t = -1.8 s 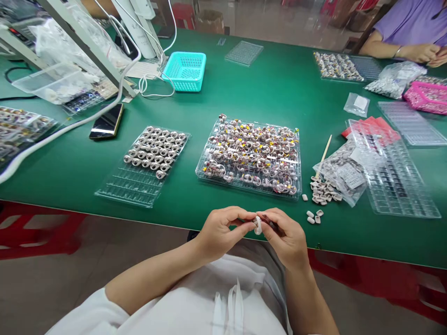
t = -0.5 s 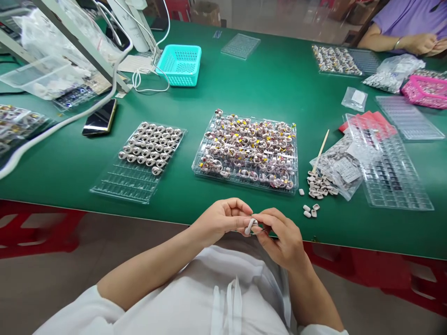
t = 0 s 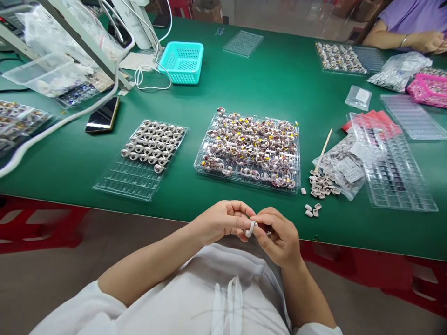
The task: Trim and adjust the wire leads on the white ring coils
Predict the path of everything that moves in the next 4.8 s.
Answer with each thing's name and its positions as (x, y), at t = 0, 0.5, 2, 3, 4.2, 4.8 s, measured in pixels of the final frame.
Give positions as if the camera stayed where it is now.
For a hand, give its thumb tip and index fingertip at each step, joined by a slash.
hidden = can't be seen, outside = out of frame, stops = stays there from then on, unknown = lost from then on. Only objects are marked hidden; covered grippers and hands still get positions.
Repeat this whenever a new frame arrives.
white ring coil: (251, 228) (253, 231) (258, 227) (253, 218) (248, 227) (241, 218)
metal tweezers: (266, 228) (268, 233) hidden hidden (262, 238) (252, 235)
left hand: (256, 224)/(254, 218) (259, 226)/(253, 216) (258, 237)/(267, 210) (252, 211)/(247, 216) (243, 225)/(247, 220) (243, 225)/(244, 215)
right hand: (256, 228)/(251, 222) (255, 232)/(247, 224) (252, 227)/(247, 227) (255, 223)/(255, 206) (251, 224)/(247, 213) (246, 221)/(239, 206)

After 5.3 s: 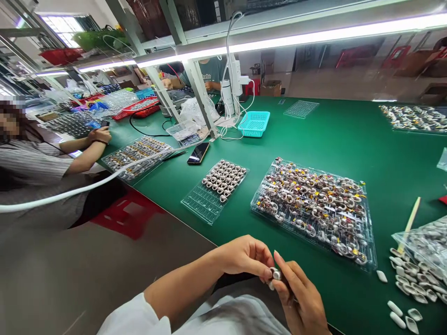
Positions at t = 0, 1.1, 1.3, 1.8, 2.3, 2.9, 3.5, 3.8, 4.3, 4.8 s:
white ring coil: (275, 276) (222, 202) (217, 195) stops
white ring coil with wire leads: hidden hidden hidden hidden (322, 216) (313, 272) (316, 277) (319, 276) (324, 280) (317, 272)
metal tweezers: (291, 294) (352, 282) (342, 232) (334, 225) (327, 219) (333, 271) (325, 291) (340, 294) (351, 283) (341, 289)
left hand: (272, 275)/(270, 268) (228, 206)/(231, 202) (267, 230)/(274, 226) (285, 237)/(292, 232) (284, 237)/(291, 231) (296, 260)/(305, 249) (295, 259)/(305, 254) (302, 266)/(314, 258) (315, 284)/(322, 277) (310, 279)/(315, 275)
right hand: (281, 284)/(276, 256) (334, 267)/(326, 255) (332, 227)/(329, 218) (305, 211)/(316, 197) (316, 220)/(312, 219) (322, 267)/(320, 248) (317, 286)/(316, 278) (329, 284)/(324, 272) (334, 281)/(331, 278) (322, 291)/(323, 270)

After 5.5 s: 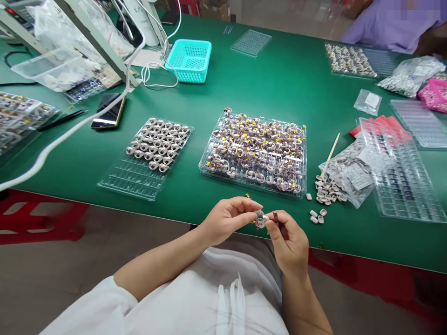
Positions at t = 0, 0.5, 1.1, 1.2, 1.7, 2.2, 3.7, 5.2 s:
white ring coil with wire leads: (261, 219) (259, 218) (258, 220) (258, 220) (258, 219) (257, 219) (249, 229) (250, 235)
metal tweezers: (278, 222) (276, 218) (273, 222) (273, 224) (275, 229) (274, 227) (270, 235) hidden
left hand: (260, 216)/(261, 209) (259, 216)/(261, 209) (257, 219)/(262, 215) (258, 219)/(263, 216) (258, 218)/(260, 213) (257, 220)/(260, 217) (254, 234)/(252, 225) (255, 238)/(254, 234)
right hand: (268, 224)/(266, 220) (266, 222)/(265, 216) (264, 222)/(262, 219) (264, 223)/(261, 219) (263, 223)/(262, 220) (260, 224)/(258, 218) (255, 234)/(252, 231) (261, 231)/(247, 224)

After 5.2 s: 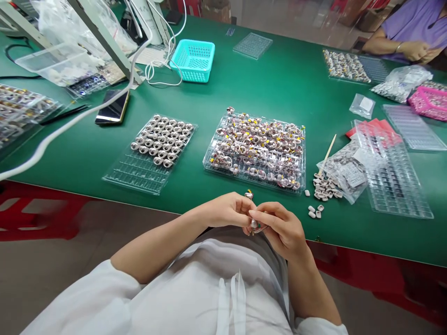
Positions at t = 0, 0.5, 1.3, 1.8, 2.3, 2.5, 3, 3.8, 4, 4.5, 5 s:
white ring coil with wire leads: (254, 225) (257, 210) (256, 208) (257, 208) (258, 213) (257, 212) (256, 209) (253, 210) (254, 215) (256, 210) (255, 205)
metal tweezers: hidden (272, 219) (278, 209) (276, 214) (274, 217) (276, 214) (274, 216) (272, 218) (271, 220) (268, 210) (267, 205)
left hand: (259, 227)/(258, 225) (261, 209)/(263, 206) (256, 208)/(260, 204) (264, 207)/(261, 205) (256, 212)/(263, 210) (259, 211)/(263, 208) (263, 209)/(263, 206) (263, 213)/(259, 211) (260, 220)/(257, 216) (262, 212)/(261, 210) (256, 211)/(257, 204)
right hand: (264, 222)/(251, 214) (258, 215)/(262, 213) (264, 210)/(264, 205) (264, 211)/(263, 208) (265, 215)/(264, 215) (264, 215)/(263, 212) (263, 215)/(262, 209) (260, 218)/(256, 214) (259, 221)/(254, 218) (259, 213)/(260, 216) (258, 208)/(257, 211)

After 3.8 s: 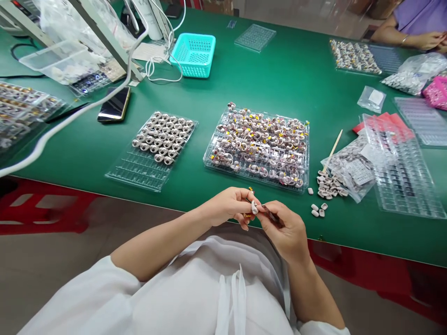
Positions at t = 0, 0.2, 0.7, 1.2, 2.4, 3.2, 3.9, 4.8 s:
white ring coil with wire leads: (254, 208) (254, 214) (257, 208) (256, 203) (253, 197) (252, 200) (254, 204) (253, 212)
metal tweezers: (272, 217) (271, 219) (269, 208) (268, 203) (269, 210) (266, 214) hidden hidden
left hand: (264, 211)/(260, 210) (260, 218)/(257, 214) (262, 210)/(262, 208) (256, 209)/(258, 202) (254, 205)/(255, 201) (251, 209)/(253, 204) (258, 214)/(255, 208) (257, 210)/(256, 211)
right hand: (260, 216)/(256, 212) (259, 219)/(255, 216) (259, 211)/(260, 214) (259, 206)/(257, 209) (260, 208)/(254, 206) (258, 211)/(253, 208) (260, 217)/(253, 210) (264, 222)/(251, 216)

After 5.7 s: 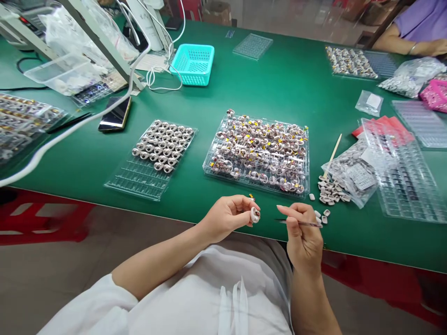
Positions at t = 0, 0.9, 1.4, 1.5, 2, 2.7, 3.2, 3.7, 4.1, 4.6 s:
metal tweezers: (299, 222) (300, 238) (300, 239) (300, 239) (296, 235) (295, 223) (278, 220) (278, 215) (278, 215) (275, 212)
right hand: (288, 219)/(278, 209) (277, 231)/(279, 224) (275, 231)/(278, 224) (275, 230)/(278, 224) (273, 229)/(274, 223) (281, 222)/(276, 220) (258, 221)/(259, 212) (261, 215)/(263, 213) (261, 216)/(264, 217) (259, 216)/(262, 217)

